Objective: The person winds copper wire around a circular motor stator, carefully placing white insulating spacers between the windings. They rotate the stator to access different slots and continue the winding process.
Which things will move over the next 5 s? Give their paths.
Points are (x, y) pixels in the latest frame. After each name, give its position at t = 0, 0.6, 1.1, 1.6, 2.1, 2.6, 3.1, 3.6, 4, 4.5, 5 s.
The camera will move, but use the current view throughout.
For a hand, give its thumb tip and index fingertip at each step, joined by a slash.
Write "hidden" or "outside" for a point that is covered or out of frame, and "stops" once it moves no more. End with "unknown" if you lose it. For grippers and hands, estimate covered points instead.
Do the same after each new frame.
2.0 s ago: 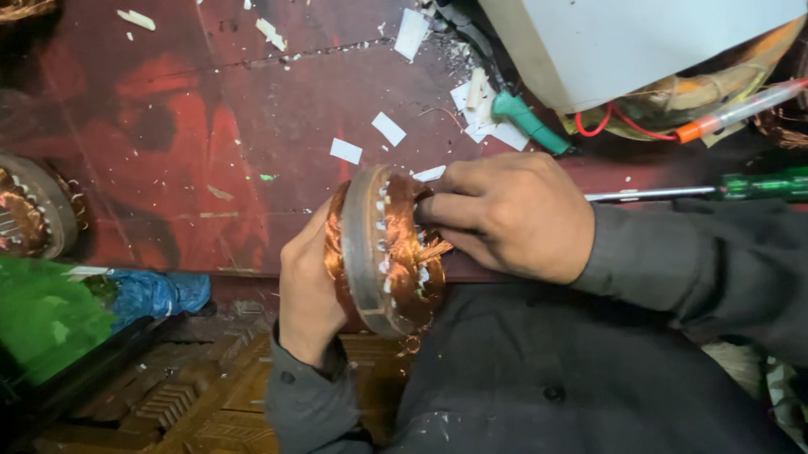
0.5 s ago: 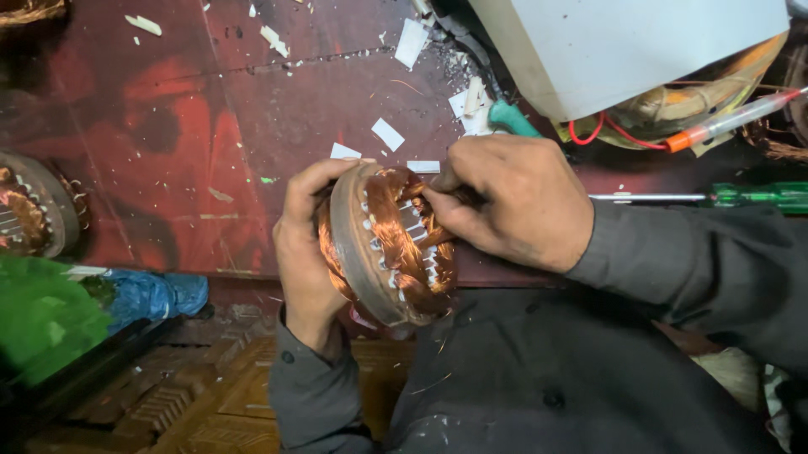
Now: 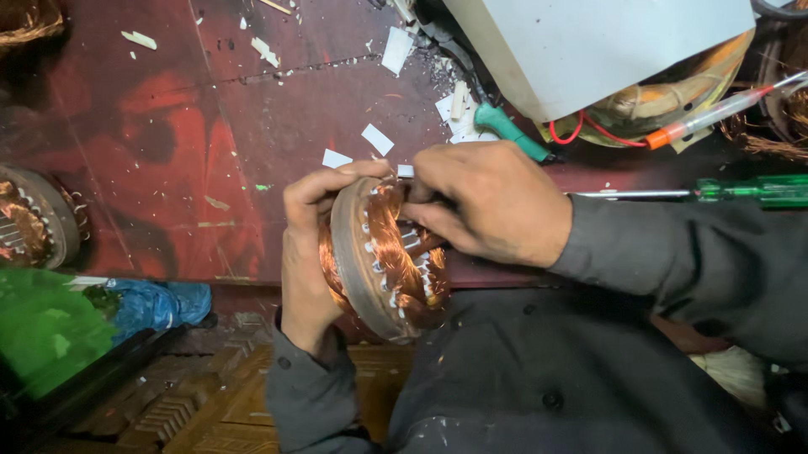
copper-wound motor stator: (383, 259) (391, 257) (390, 252) (391, 269) (400, 272) (380, 266) (393, 274) (395, 276) (392, 271) stops
left hand: (402, 239)/(346, 175) (410, 260)/(354, 189) (399, 232)/(363, 185) (374, 254)/(312, 211) (396, 304)/(390, 267) (382, 277)/(374, 246) (398, 277)/(389, 242) (395, 276)/(390, 242) (403, 282)/(387, 243) (405, 272)/(386, 238) (399, 272)/(379, 229)
right hand: (409, 215)/(432, 198) (410, 203)/(444, 189) (404, 196)/(440, 185) (459, 262)/(433, 220) (460, 275)/(436, 245) (483, 253)/(450, 232) (458, 274)/(444, 235) (441, 256)/(444, 233) (446, 255)/(442, 229) (441, 254)/(457, 230) (455, 250)/(435, 220)

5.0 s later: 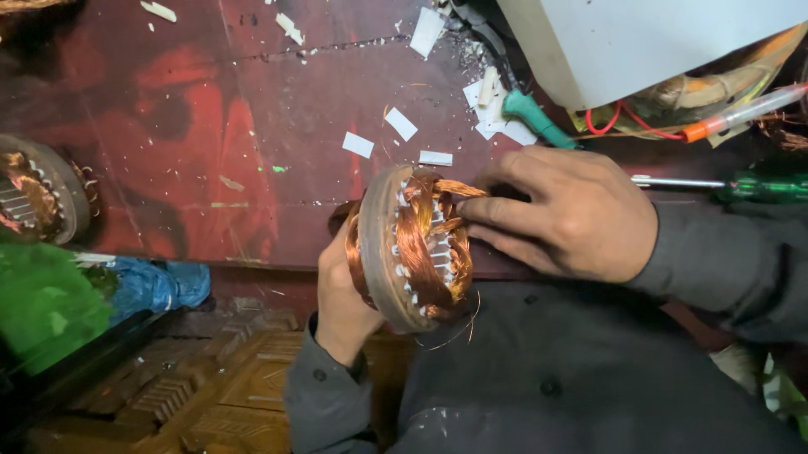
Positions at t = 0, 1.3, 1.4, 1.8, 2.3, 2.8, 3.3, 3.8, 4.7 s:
left hand: (419, 253)/(401, 208) (411, 257)/(397, 212) (412, 256)/(401, 218) (419, 260)/(409, 220) (410, 257)/(397, 209) (413, 250)/(395, 208) (419, 256)/(406, 211) (413, 259)/(401, 216) (420, 282)/(400, 222)
right hand: (481, 233)/(463, 201) (481, 234)/(468, 212) (478, 234)/(471, 212) (491, 245)/(472, 224) (510, 247)/(480, 228) (515, 245)/(483, 227) (508, 239)/(478, 221) (514, 234)/(492, 219) (525, 232)/(499, 218)

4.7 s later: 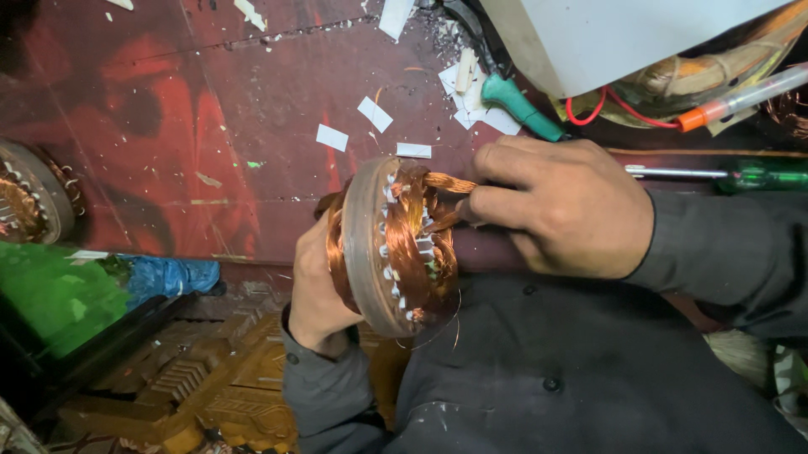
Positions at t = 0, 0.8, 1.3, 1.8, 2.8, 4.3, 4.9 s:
copper-wound motor stator: (391, 246) (395, 250) (391, 240) (397, 244) (396, 248) (395, 259) (393, 263)
left hand: (404, 276)/(381, 215) (393, 247)/(375, 208) (404, 252)/(390, 216) (399, 250)/(378, 211) (399, 256)/(393, 209) (401, 264)/(394, 220) (399, 264)/(391, 212)
right hand: (510, 221)/(481, 208) (453, 243)/(456, 212) (446, 235)/(453, 210) (457, 241)/(460, 212) (455, 248)/(455, 216) (462, 254)/(448, 234) (450, 251)/(456, 232)

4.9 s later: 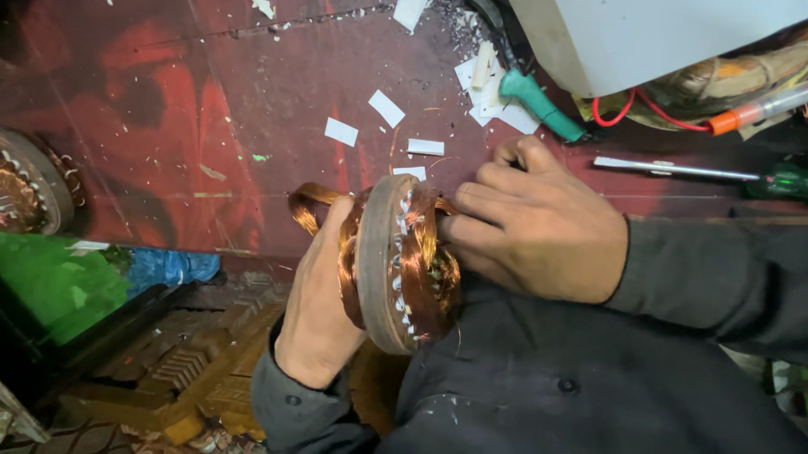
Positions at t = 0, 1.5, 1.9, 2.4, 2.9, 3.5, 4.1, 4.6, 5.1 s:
copper-wound motor stator: (398, 262) (393, 263) (418, 262) (386, 258) (395, 256) (396, 255) (384, 248) (386, 257) (393, 265)
left hand: (403, 263)/(397, 210) (386, 259)/(376, 211) (364, 259)/(367, 215) (381, 254)/(363, 205) (387, 258)/(374, 220) (388, 256)/(375, 216) (384, 260)/(365, 210) (382, 259)/(363, 207) (388, 264)/(377, 226)
right hand: (456, 251)/(463, 232) (457, 256)/(442, 233) (476, 254)/(470, 238) (444, 257)/(454, 234) (450, 247)/(452, 223) (450, 246)/(450, 218) (451, 253)/(448, 226) (440, 253)/(437, 225) (450, 262)/(454, 240)

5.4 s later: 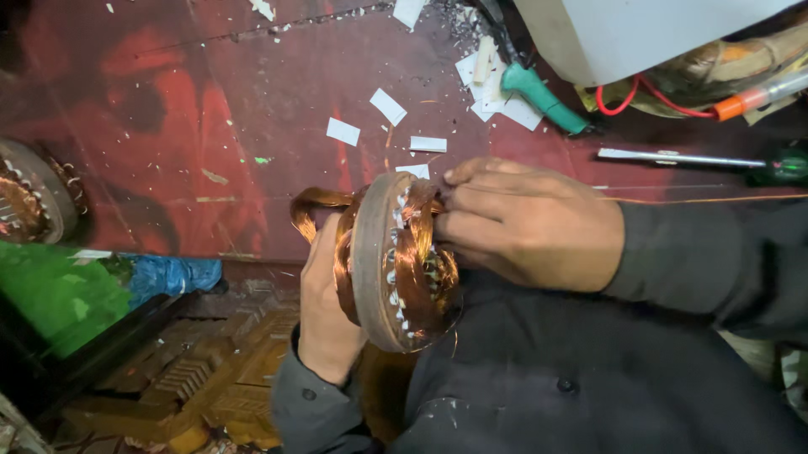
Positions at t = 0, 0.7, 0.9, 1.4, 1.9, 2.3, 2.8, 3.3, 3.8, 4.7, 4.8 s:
copper-wound motor stator: (395, 261) (393, 254) (397, 253) (390, 254) (401, 234) (396, 232) (397, 228) (400, 221) (399, 224) (403, 242) (406, 249)
left hand: (395, 263)/(382, 226) (385, 264)/(344, 206) (385, 264)/(371, 244) (388, 257)/(377, 232) (339, 228)/(316, 191) (397, 193)/(368, 127) (397, 188)/(377, 120) (407, 204)/(370, 112) (406, 207)/(366, 120) (402, 198)/(379, 131) (407, 206)/(384, 145)
right hand: (462, 251)/(447, 225) (482, 249)/(453, 233) (482, 247)/(459, 231) (478, 237)/(452, 225) (472, 227)/(437, 213) (458, 213)/(461, 177) (434, 186)/(436, 160) (434, 165)/(449, 148) (425, 158)/(446, 141) (490, 229)/(446, 208) (491, 243)/(453, 222)

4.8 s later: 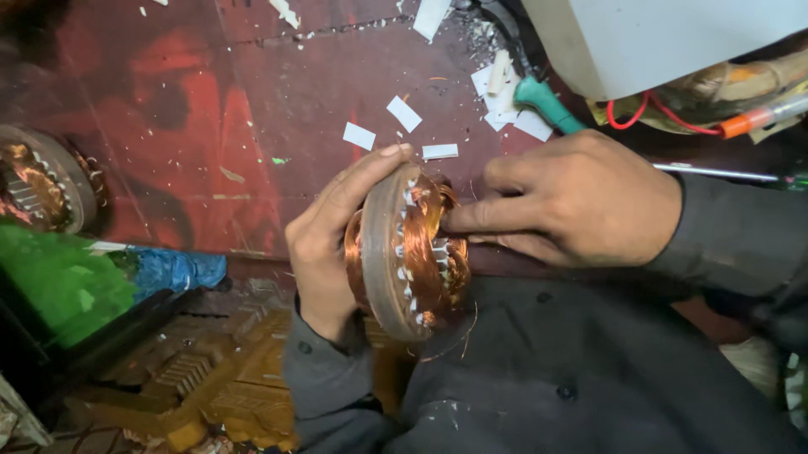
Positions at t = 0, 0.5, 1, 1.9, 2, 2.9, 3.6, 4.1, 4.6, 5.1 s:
copper-wound motor stator: (407, 251) (408, 253) (404, 259) (403, 235) (400, 235) (405, 248) (413, 250) (409, 256) (408, 249) (419, 257)
left hand: (408, 210)/(388, 150) (412, 205)/(393, 156) (392, 265)/(370, 230) (400, 269)/(384, 248) (400, 272)/(388, 254) (399, 213)/(364, 144) (397, 207)/(375, 153) (399, 213)/(368, 155) (380, 246)/(332, 225) (405, 272)/(396, 247)
right hand: (489, 247)/(452, 226) (513, 234)/(469, 229) (497, 235)/(455, 217) (465, 220)/(458, 182) (442, 208)/(447, 157) (433, 196)/(439, 168) (432, 192)/(451, 167) (484, 233)/(473, 219) (497, 241)/(470, 226) (504, 237)/(458, 222)

